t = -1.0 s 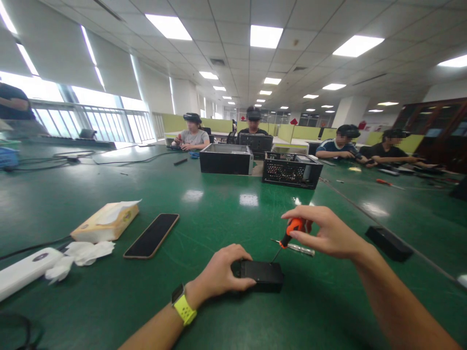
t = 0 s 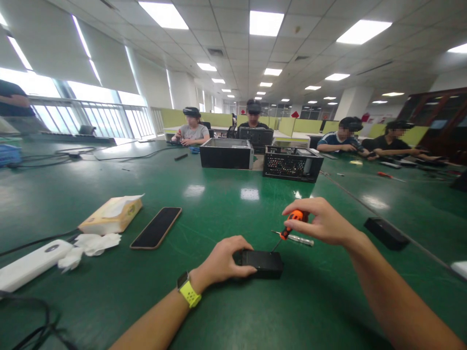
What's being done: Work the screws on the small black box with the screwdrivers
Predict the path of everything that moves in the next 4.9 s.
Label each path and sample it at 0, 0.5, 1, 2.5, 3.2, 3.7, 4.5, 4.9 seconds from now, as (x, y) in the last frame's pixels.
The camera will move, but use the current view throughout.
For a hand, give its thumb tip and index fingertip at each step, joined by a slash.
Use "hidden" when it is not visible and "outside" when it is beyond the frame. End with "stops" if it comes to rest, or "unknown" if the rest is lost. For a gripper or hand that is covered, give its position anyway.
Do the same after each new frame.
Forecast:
orange and black screwdriver: (287, 229) (282, 227) (283, 228) (275, 238) stops
right hand: (286, 224)/(285, 220) (285, 224)/(276, 213) (285, 222)/(282, 214) (277, 235)/(274, 221) (277, 237)/(272, 220) (278, 235)/(270, 222) (282, 234)/(271, 221) (282, 236)/(272, 223)

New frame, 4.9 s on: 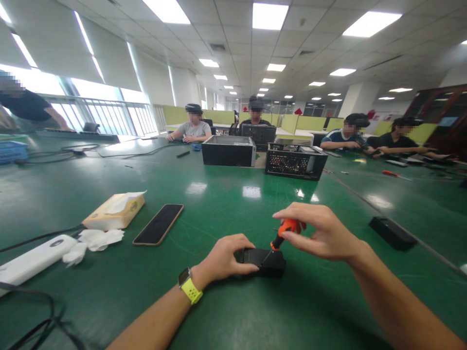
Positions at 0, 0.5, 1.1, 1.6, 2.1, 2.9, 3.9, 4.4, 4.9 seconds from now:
right hand: (285, 234)/(275, 221) (283, 240)/(277, 223) (284, 239)/(276, 221) (282, 244)/(289, 236) (284, 241)/(280, 227) (289, 236)/(281, 226) (290, 242)/(288, 232) (294, 240)/(299, 235) (291, 242)/(310, 237)

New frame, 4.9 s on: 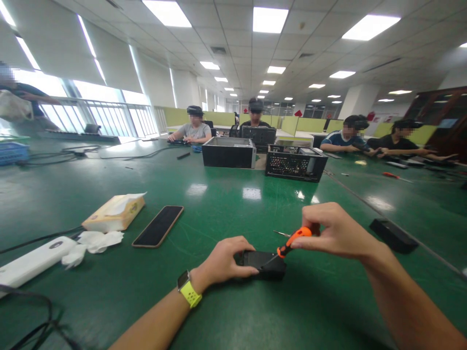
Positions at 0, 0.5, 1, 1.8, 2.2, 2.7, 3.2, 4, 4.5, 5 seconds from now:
orange and black screwdriver: (287, 247) (281, 214) (278, 223) (268, 215) stops
clear tester screwdriver: (290, 236) (290, 236) (290, 236) (303, 258) (304, 257) (296, 252) (295, 251) (297, 269) (295, 254) hidden
small black box: (263, 264) (263, 264) (263, 264) (263, 264) (263, 264) (263, 264) (265, 266) (264, 262) (264, 263) (274, 257)
left hand: (258, 274)/(256, 256) (258, 275)/(255, 255) (258, 276)/(255, 255) (258, 272)/(257, 256) (258, 272)/(257, 256) (259, 273)/(257, 256) (259, 274)/(257, 255) (259, 273)/(256, 256) (258, 275)/(254, 255) (253, 251)/(251, 239)
right hand: (292, 245)/(311, 240) (294, 211)/(291, 205) (287, 227)/(286, 222) (315, 258)/(312, 258) (315, 259)/(312, 258) (309, 246)/(306, 252) (307, 249)/(306, 253) (300, 269)/(300, 274) (286, 257)/(282, 242) (280, 266)/(276, 252)

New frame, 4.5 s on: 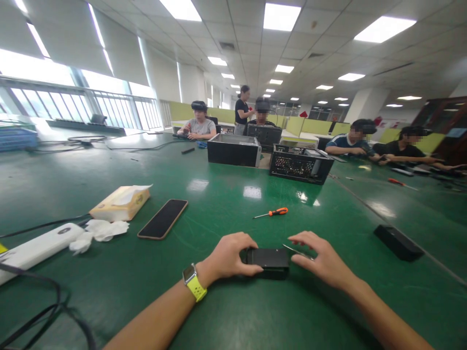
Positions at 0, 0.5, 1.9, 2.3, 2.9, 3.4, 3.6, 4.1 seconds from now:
clear tester screwdriver: (302, 254) hidden (310, 258) (310, 258) (303, 254) (295, 243) stops
small black box: (268, 261) (279, 255) (367, 228) stops
small black box: (398, 242) (398, 242) (398, 238) (327, 215) (263, 258) stops
left hand: (261, 272)/(258, 253) (258, 248)/(255, 236) (254, 244)/(255, 245) (257, 250)/(258, 235) (262, 267)/(259, 248) stops
right hand: (290, 256)/(286, 241) (284, 265)/(280, 251) (390, 229)/(398, 228) (328, 218)/(332, 207) (302, 256)/(301, 251) (288, 225)/(285, 220) (283, 217)/(283, 208) (292, 206)/(291, 208)

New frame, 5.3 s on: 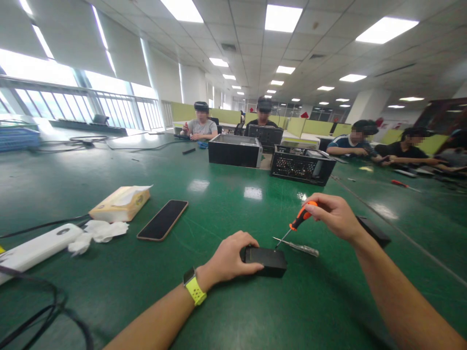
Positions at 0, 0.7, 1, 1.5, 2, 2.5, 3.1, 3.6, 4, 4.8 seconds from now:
orange and black screwdriver: (297, 221) (298, 223) (297, 224) (300, 226) (301, 228) (300, 226) (292, 239) (291, 239) (291, 239) (294, 246)
right hand: (304, 206)/(303, 212) (304, 210)/(300, 212) (304, 212)/(300, 212) (308, 220)/(298, 211) (306, 220)/(302, 213) (307, 220)/(300, 210) (297, 229)/(298, 230) (298, 229)/(298, 230) (297, 230)/(297, 230) (300, 238)/(293, 224)

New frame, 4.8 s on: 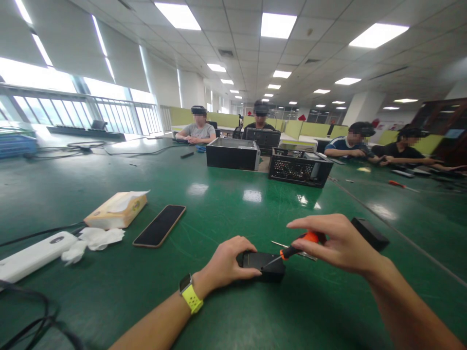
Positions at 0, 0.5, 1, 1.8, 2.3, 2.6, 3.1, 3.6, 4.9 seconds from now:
orange and black screwdriver: (290, 251) (286, 244) (285, 244) (289, 248) (289, 247) (287, 246) (288, 248) (292, 233) (291, 242)
clear tester screwdriver: (297, 251) (297, 251) (297, 251) (297, 251) (297, 251) (297, 251) (297, 251) (297, 251) (308, 266)
right hand: (297, 243)/(290, 228) (299, 243)/(290, 232) (299, 243)/(290, 228) (301, 247)/(289, 234) (299, 245)/(289, 231) (300, 244)/(289, 231) (298, 246)/(292, 235) (299, 235)/(298, 233) (317, 270)/(316, 274)

